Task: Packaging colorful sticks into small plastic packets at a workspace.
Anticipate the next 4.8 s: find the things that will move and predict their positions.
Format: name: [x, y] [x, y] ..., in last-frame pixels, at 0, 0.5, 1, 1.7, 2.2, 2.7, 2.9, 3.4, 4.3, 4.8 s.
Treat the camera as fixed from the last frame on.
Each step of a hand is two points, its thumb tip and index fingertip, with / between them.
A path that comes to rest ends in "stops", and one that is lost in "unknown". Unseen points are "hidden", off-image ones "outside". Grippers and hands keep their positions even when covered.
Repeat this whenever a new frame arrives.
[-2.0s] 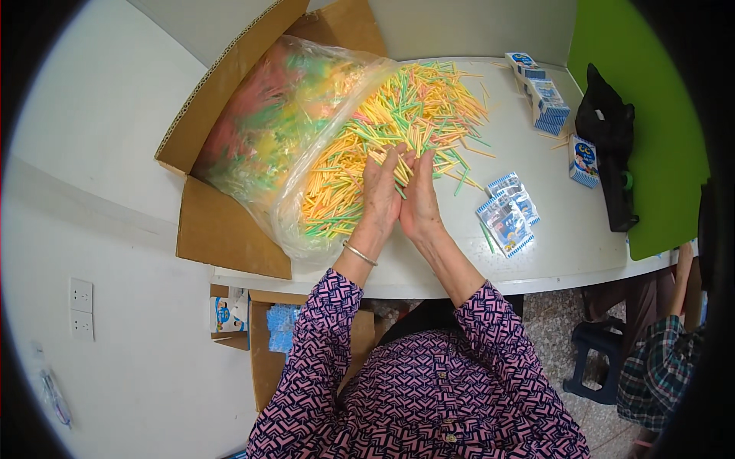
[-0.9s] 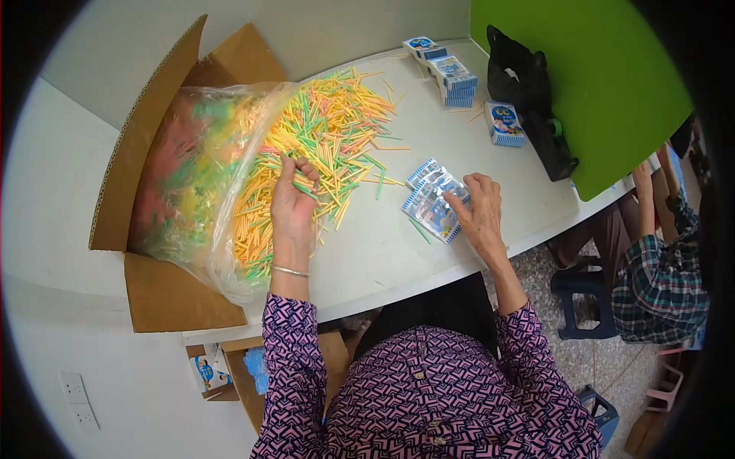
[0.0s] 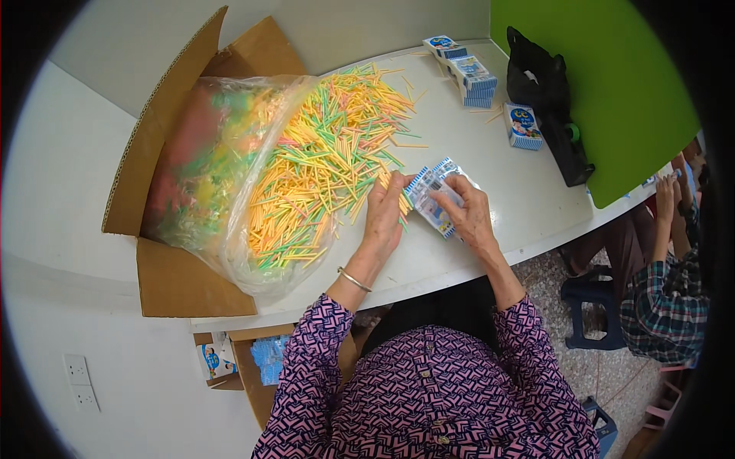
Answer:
blue and white plastic packet: [430, 201] [433, 195] [442, 188] [421, 185] [412, 195] [406, 202] [424, 194] [426, 205] [404, 224] [403, 233]
bunch of colorful sticks: [397, 197] [391, 187] [410, 165] [385, 164] [377, 185] [351, 192] [346, 199] [371, 221] [352, 201] [357, 201]
left hand: [395, 171]/[409, 174] [393, 170]/[404, 174] [422, 163]/[427, 160] [399, 162]/[397, 168] [388, 181]/[387, 180] [348, 170]/[362, 174] [362, 192]/[369, 195] [384, 216]/[383, 215] [342, 175]/[365, 186] [350, 177]/[372, 187]
right hand: [443, 188]/[446, 188] [452, 183]/[451, 172] [459, 175]/[457, 164] [429, 189]/[429, 186] [422, 196]/[425, 196] [415, 202]/[428, 206] [430, 197]/[435, 200] [430, 204]/[431, 207] [408, 218]/[405, 220] [410, 231]/[408, 234]

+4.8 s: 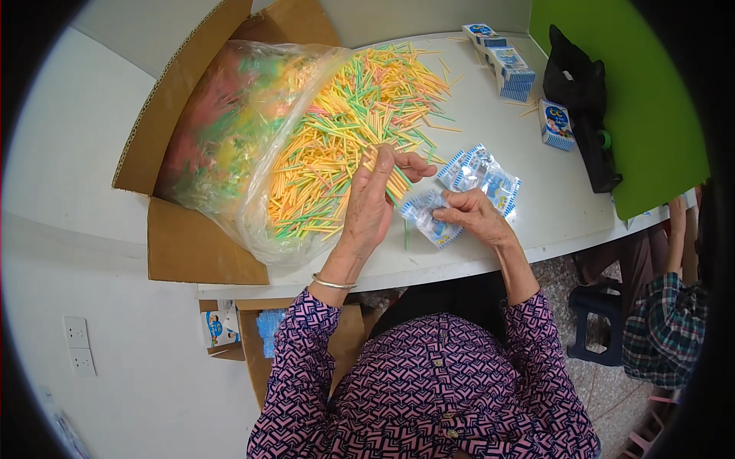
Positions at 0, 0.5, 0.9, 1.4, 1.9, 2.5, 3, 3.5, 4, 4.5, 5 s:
blue and white plastic packet: [430, 216] [429, 226] [427, 233] [430, 236] [429, 222] [440, 213] [445, 209] [438, 220] [430, 225] stops
bunch of colorful sticks: [389, 176] [393, 185] [400, 191] [405, 207] [417, 214] [440, 218] [445, 214] [439, 224] [432, 231] stops
green stick: [405, 235] [405, 235] [405, 235] [405, 235] [405, 235] [405, 235] [402, 204] [398, 166] [425, 203] hidden hidden
left hand: [386, 150]/[406, 162] [393, 160]/[410, 170] [402, 169]/[415, 179] [407, 191]/[416, 194] [420, 208]/[412, 182] [408, 202]/[409, 189] [391, 228]/[396, 219] [393, 157]/[383, 144] [419, 191]/[417, 180] [422, 200]/[422, 194] [428, 216]/[419, 187]
right hand: [437, 214]/[434, 217] [435, 223]/[427, 221] [433, 231]/[423, 229] [434, 231]/[423, 232] [431, 222]/[420, 221] [438, 224]/[430, 222] [443, 217]/[437, 218] [438, 227]/[434, 226] [432, 236]/[429, 235] stops

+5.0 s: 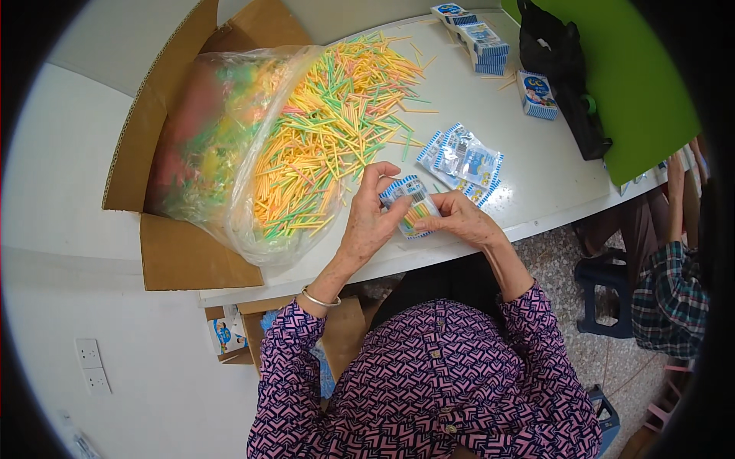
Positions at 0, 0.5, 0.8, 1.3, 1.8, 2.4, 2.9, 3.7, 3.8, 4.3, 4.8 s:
blue and white plastic packet: [411, 208] [402, 215] [404, 225] stops
blue and white plastic packet: [470, 156] [463, 154] [463, 155] [458, 151] [425, 210] [396, 215] [395, 215] [398, 205] [400, 194] [352, 140] [360, 130]
bunch of colorful sticks: hidden hidden hidden hidden hidden hidden hidden hidden [289, 146] [334, 163] [330, 157]
left hand: [410, 201]/[398, 172] [396, 206]/[390, 183] [416, 193]/[403, 168] [439, 166]/[426, 150] [413, 198]/[412, 189] [336, 178]/[334, 171] [310, 167]/[309, 155] [297, 161]/[296, 154] [295, 152]/[297, 150] [320, 139]/[333, 134] [322, 138]/[333, 136]
right hand: [417, 221]/[410, 218] [452, 180]/[459, 161] [474, 163]/[478, 151] [477, 157]/[482, 145] [435, 203]/[439, 198] [408, 211]/[414, 214] [407, 212]/[419, 217] [408, 199]/[416, 210] [411, 190]/[412, 203] [356, 139]/[348, 135] [368, 129]/[361, 126]

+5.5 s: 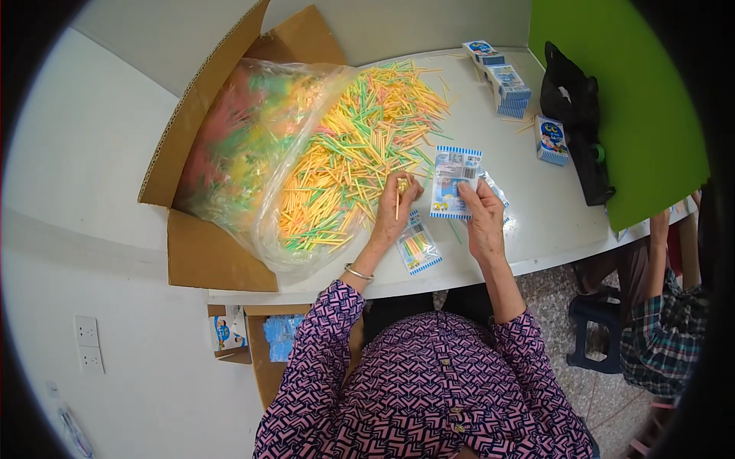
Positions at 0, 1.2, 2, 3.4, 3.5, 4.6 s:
blue and white plastic packet: [456, 182] [411, 206] [397, 222] [400, 234] [398, 233] [408, 233]
bunch of colorful sticks: [401, 189] [339, 176] [350, 180] [385, 210] [386, 212] [409, 238]
left hand: [416, 185]/[414, 179] [346, 159]/[352, 161] [343, 152]/[369, 163] [378, 196]/[397, 188] [372, 191]/[393, 184] [407, 223]/[407, 202]
right hand: [463, 186]/[455, 180] [422, 205]/[417, 206] [412, 220]/[407, 226] [411, 230]/[403, 230] [411, 229]/[402, 228] [415, 236]/[405, 234]

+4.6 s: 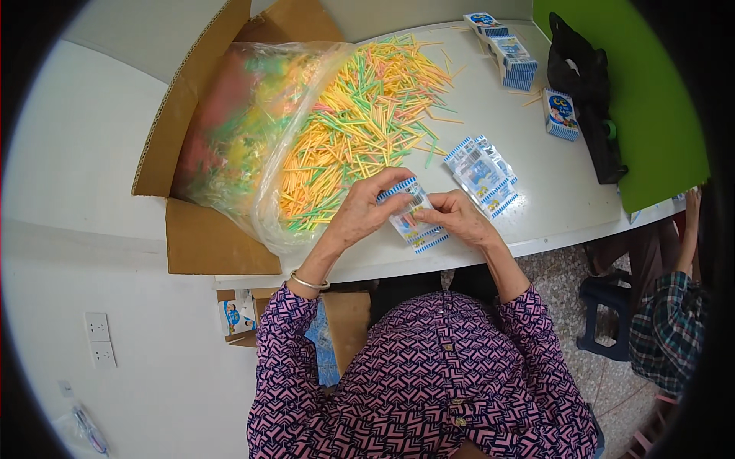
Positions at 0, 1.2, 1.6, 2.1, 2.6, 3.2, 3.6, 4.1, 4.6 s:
blue and white plastic packet: [409, 211] [424, 218] [410, 234] stops
blue and white plastic packet: [478, 171] [473, 170] [472, 172] [432, 229] [410, 233] [424, 204] [429, 203] [430, 196] [423, 200]
bunch of colorful sticks: [411, 216] [425, 221] [416, 229] stops
left hand: [410, 200]/[410, 178] [417, 213]/[415, 184] [438, 185]/[428, 159] [416, 213]/[418, 206] [391, 214]/[390, 206] [326, 173]/[322, 162] [323, 178]/[320, 167] [321, 163]/[318, 157] [336, 165]/[336, 162]
right hand: [419, 214]/[409, 211] [473, 186]/[486, 167] [493, 172]/[497, 160] [443, 222]/[447, 214] [420, 223]/[426, 220] [443, 200]/[447, 204] [447, 199]/[449, 200] [446, 195]/[445, 198] [438, 198]/[439, 205]

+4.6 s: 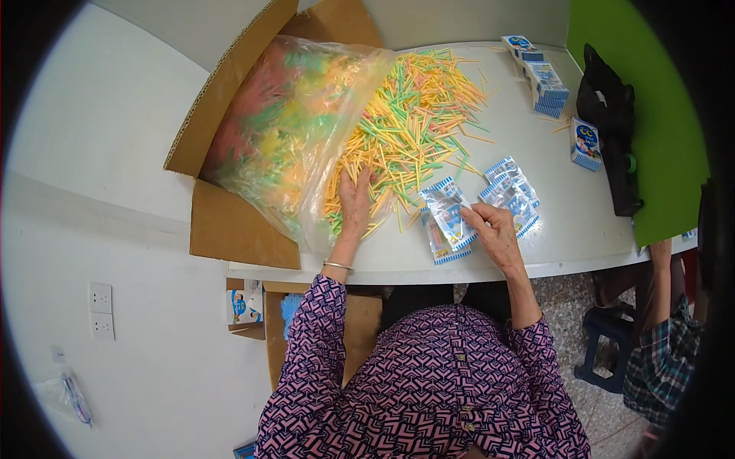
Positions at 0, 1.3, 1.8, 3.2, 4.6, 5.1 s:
blue and white plastic packet: [450, 213] [440, 155] [438, 156] [432, 193] [446, 220] [429, 195]
bunch of colorful sticks: [356, 173] [410, 173] [410, 169] [370, 151] [423, 181] [429, 195]
left hand: [367, 169]/[366, 167] [419, 159]/[416, 154] [420, 157]/[419, 148] [358, 126]/[383, 136] [432, 171]/[441, 185] [426, 182]/[420, 158]
right hand: [464, 212]/[463, 219] [439, 164]/[430, 158] [438, 158]/[429, 156] [447, 189]/[442, 197] [458, 218]/[448, 221] [443, 196]/[433, 197]

